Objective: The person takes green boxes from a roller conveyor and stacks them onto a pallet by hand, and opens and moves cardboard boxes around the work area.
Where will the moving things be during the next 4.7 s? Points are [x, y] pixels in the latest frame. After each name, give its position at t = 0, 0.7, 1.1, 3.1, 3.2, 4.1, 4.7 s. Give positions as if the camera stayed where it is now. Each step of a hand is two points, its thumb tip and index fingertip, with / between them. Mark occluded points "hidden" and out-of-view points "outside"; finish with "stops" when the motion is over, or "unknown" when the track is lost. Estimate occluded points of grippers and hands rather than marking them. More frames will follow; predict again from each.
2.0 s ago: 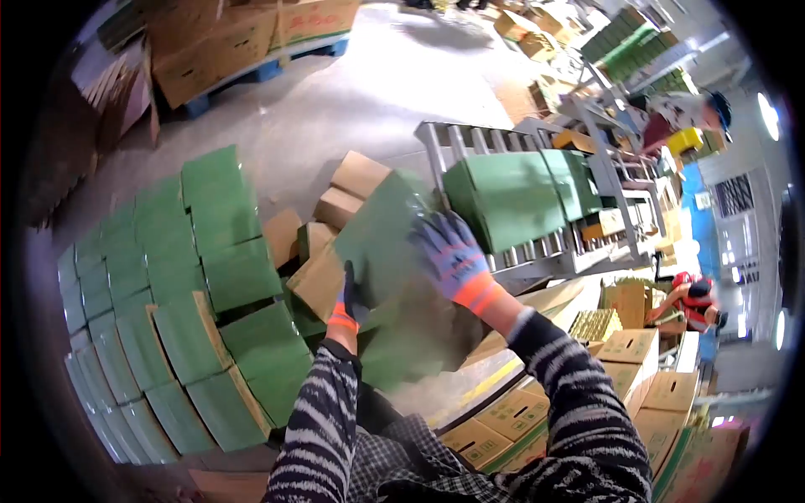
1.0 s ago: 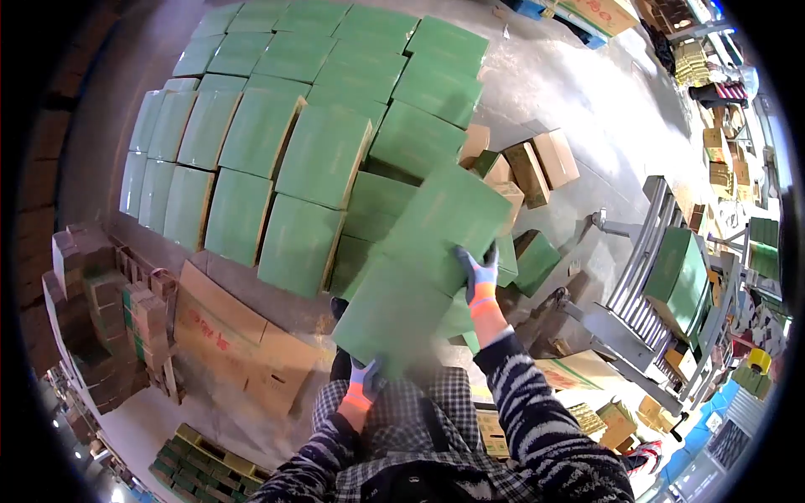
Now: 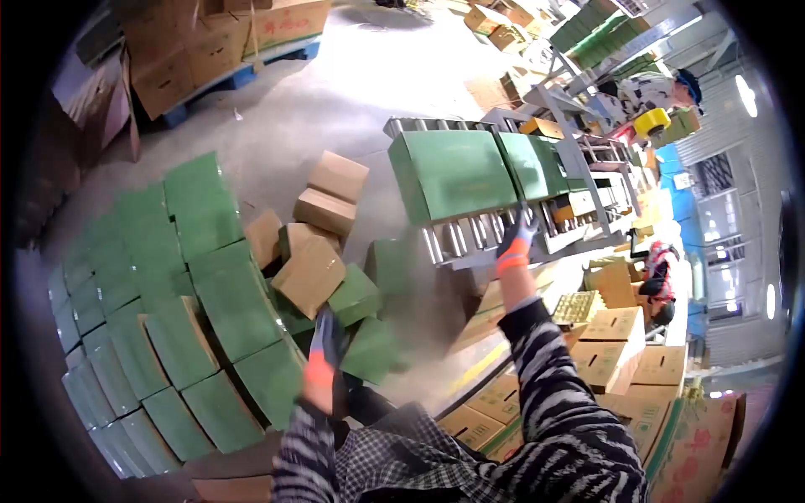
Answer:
green box: [455, 174] [418, 149] [330, 36] [62, 341] stops
green box: [523, 166] [550, 147] [494, 23] [55, 284] stops
green box: hidden hidden hidden hidden hidden [454, 180] [272, 159]
green box: hidden hidden hidden hidden hidden [521, 161] [426, 172]
left hand: [326, 316]/[340, 313] [359, 168]/[350, 129] [245, 8]/[268, 18] [59, 307]/[59, 317] [71, 262]/[68, 282] [532, 138]/[520, 152] [407, 146]/[399, 159]
right hand: [522, 206]/[529, 209] [556, 186]/[540, 177] [508, 51]/[491, 51] [64, 264]/[62, 270] [51, 267]/[55, 273] [420, 152]/[406, 197] [228, 138]/[216, 185]

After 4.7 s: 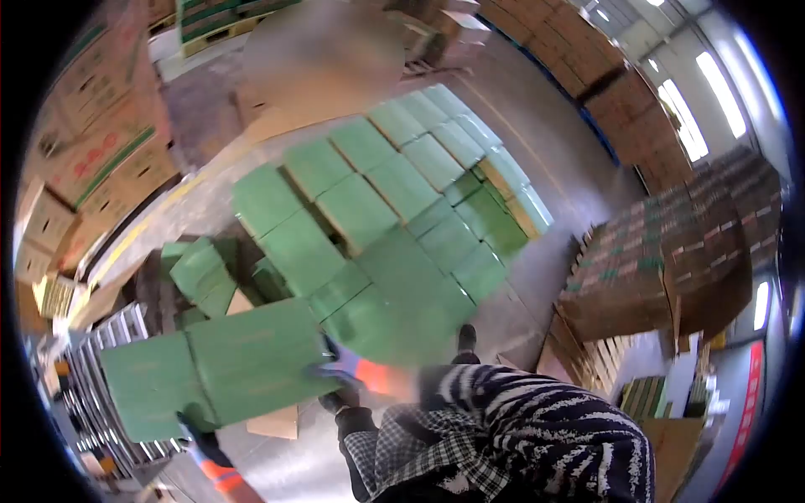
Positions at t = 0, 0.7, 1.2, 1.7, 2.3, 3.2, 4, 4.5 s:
green box: [258, 358] [543, 238] [515, 227] stops
green box: [153, 384] [487, 206] [492, 184] [487, 185] stops
green box: hidden hidden hidden hidden hidden hidden [102, 455] [124, 451]
left hand: [177, 413]/[186, 405] [486, 220]/[479, 221] [499, 205]/[487, 210] [487, 195]/[470, 189] [482, 201]/[468, 193] [432, 360]/[418, 349] [161, 453]/[133, 454] [118, 405]/[96, 399]
right hand: [312, 370]/[317, 330] [550, 262]/[550, 260] [531, 247]/[531, 248] [545, 217]/[541, 223] [547, 233]/[538, 233] [508, 393]/[504, 388] [428, 365]/[423, 349] [343, 429]/[341, 403]

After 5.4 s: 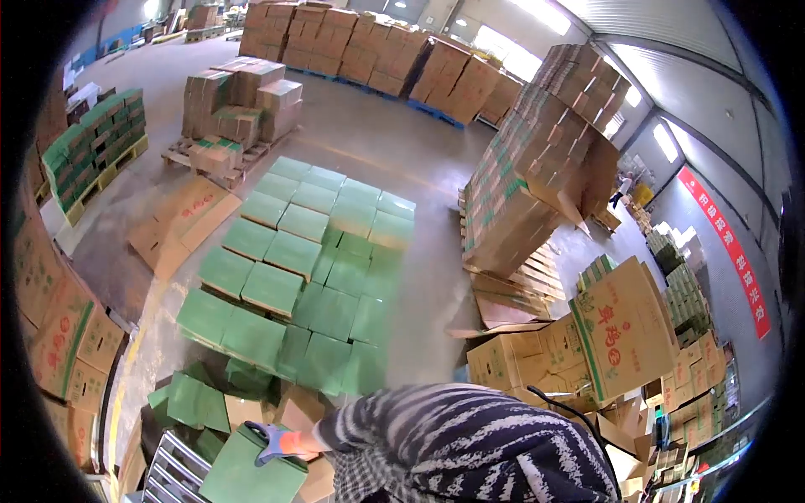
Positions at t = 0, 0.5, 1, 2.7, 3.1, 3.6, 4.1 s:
green box: [252, 472] [322, 396] [356, 322] [388, 254] stops
green box: hidden hidden [236, 377] [345, 241] stops
green box: hidden hidden hidden hidden hidden [198, 488] [312, 370]
green box: hidden hidden hidden hidden outside outside [236, 400]
left hand: [234, 478]/[213, 482] [213, 443]/[216, 438] [252, 402]/[257, 392] [353, 400]/[344, 398] outside outside [259, 418]/[252, 431]
right hand: [261, 463]/[246, 422] [348, 376]/[350, 342] [395, 315]/[393, 296] [372, 328]/[371, 331] [238, 449]/[224, 438] [214, 474]/[200, 450] [343, 361]/[333, 344]

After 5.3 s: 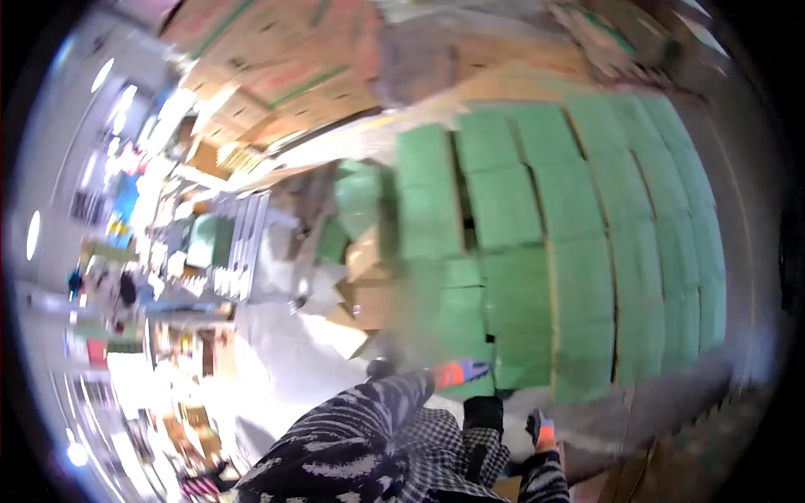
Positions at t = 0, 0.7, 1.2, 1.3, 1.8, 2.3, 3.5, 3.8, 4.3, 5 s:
green box: [211, 241] [270, 241] [250, 244] [277, 253] [457, 383] [514, 362] stops
green box: hidden [202, 244] [200, 240] [211, 240] [431, 287] [513, 280] stops
green box: hidden hidden hidden [202, 239] [202, 239] [202, 239] [314, 304] [269, 297] [295, 320] [421, 411]
green box: hidden hidden hidden hidden hidden hidden [206, 245] [206, 245] [197, 241] [394, 320]
left hand: [485, 368]/[483, 367] [190, 265]/[206, 266] [200, 252]/[208, 256] [210, 256]/[219, 261] [403, 332]/[399, 313] [495, 316]/[485, 298] [333, 344]/[327, 320] [273, 350]/[278, 319] [187, 255]/[199, 254] [371, 350]/[372, 332]
right hand: [535, 409]/[532, 413] [260, 251]/[275, 234] [229, 265]/[233, 236] [266, 274]/[287, 253] [450, 434]/[466, 421] [504, 400]/[513, 393] [360, 331]/[365, 329] [352, 319]/[355, 309] [360, 359]/[354, 347] [446, 452]/[445, 438]

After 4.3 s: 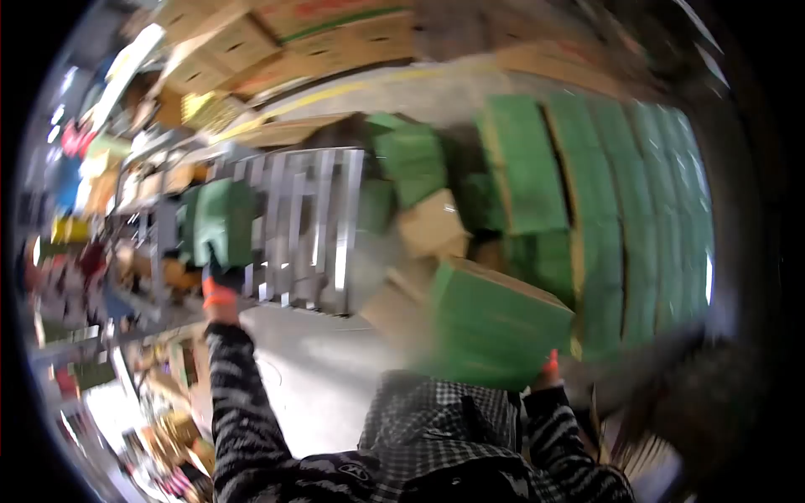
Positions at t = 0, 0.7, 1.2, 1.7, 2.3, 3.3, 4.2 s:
green box: [494, 324] [564, 379] [556, 336] [558, 332] [555, 327] [555, 327] hidden
green box: [224, 223] [547, 298] [552, 265] stops
green box: hidden [228, 225] [228, 225] [228, 225] [228, 225] [326, 279] [575, 367]
green box: hidden hidden hidden hidden [213, 232] [213, 232] [240, 272]
left hand: [209, 249]/[227, 243] [525, 334]/[515, 315] [533, 288]/[525, 270] [513, 293]/[521, 295] [497, 329]/[492, 321] [332, 343]/[312, 299] [225, 300]/[244, 287]
right hand: [554, 346]/[533, 336] [571, 408]/[561, 398] [566, 364]/[556, 355] [567, 357]/[555, 350] [563, 379]/[552, 377] [360, 308]/[391, 261] [565, 410]/[607, 394]

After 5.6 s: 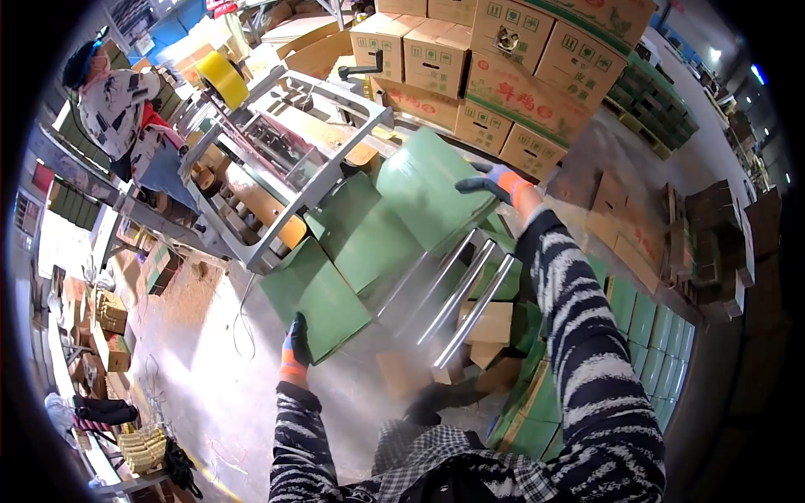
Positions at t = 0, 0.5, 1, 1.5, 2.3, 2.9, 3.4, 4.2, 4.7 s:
green box: [434, 186] [508, 287] [563, 374] [628, 483] [655, 469] [655, 461] [658, 459] hidden hidden
green box: [314, 299] [338, 325] [424, 361] [627, 421] [667, 414] [679, 417] [678, 413] hidden hidden
green box: [371, 239] [431, 300] [517, 378] [639, 461] [666, 446] [671, 437] [668, 437] hidden hidden
green box: hidden [329, 209] [329, 209] [329, 209] [329, 209] [329, 209] [329, 209] [567, 416] [571, 428]
green box: hidden hidden hidden hidden hidden hidden [535, 318] [505, 320] [490, 426]
left hand: [297, 317]/[307, 312] [307, 335]/[315, 336] [381, 362]/[381, 357] [625, 411]/[623, 403] [669, 403]/[679, 391] [669, 420]/[666, 406] [544, 379]/[529, 371] [474, 322]/[447, 313] [445, 403]/[429, 388]
right hand: [460, 187]/[465, 167] [538, 304]/[539, 286] [572, 401]/[575, 388] [604, 501]/[603, 495] [632, 478]/[629, 480] [629, 479]/[628, 475] [609, 474]/[610, 473] [573, 449]/[581, 431] [583, 448]/[604, 423]

